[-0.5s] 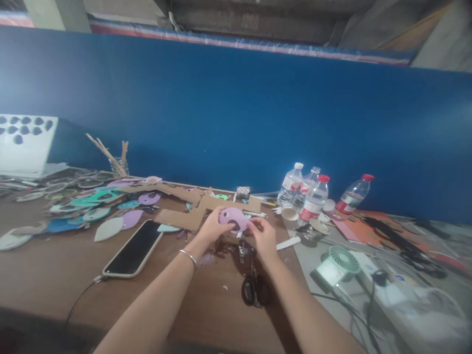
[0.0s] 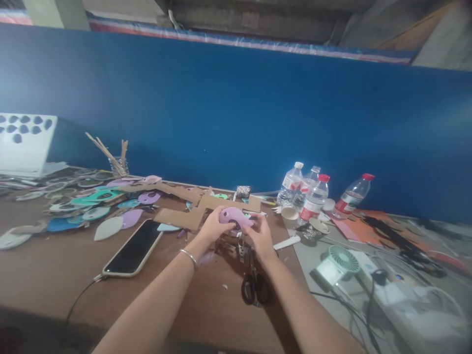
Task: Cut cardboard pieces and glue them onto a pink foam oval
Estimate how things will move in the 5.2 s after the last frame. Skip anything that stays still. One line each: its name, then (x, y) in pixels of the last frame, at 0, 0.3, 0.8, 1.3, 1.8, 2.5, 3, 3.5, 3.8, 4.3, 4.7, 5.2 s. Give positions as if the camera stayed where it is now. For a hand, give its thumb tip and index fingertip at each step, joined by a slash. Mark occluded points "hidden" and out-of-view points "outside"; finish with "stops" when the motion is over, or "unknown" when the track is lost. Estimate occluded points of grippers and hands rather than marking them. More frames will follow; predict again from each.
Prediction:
pink foam bird-shaped cutout: (236, 216) (238, 218) (238, 217) (238, 219) (244, 215) (242, 212) (246, 219) (245, 219) (246, 220) (247, 220) (240, 217) (238, 215)
left hand: (234, 225)/(230, 210) (236, 226)/(233, 212) (235, 225)/(232, 210) (236, 225)/(233, 211) (231, 216)/(233, 213) (229, 214)/(230, 213) (233, 220)/(234, 218) (233, 219)/(234, 218) (234, 221)/(235, 219) (235, 221)/(237, 219) (229, 215)/(231, 214) (235, 221)/(232, 213)

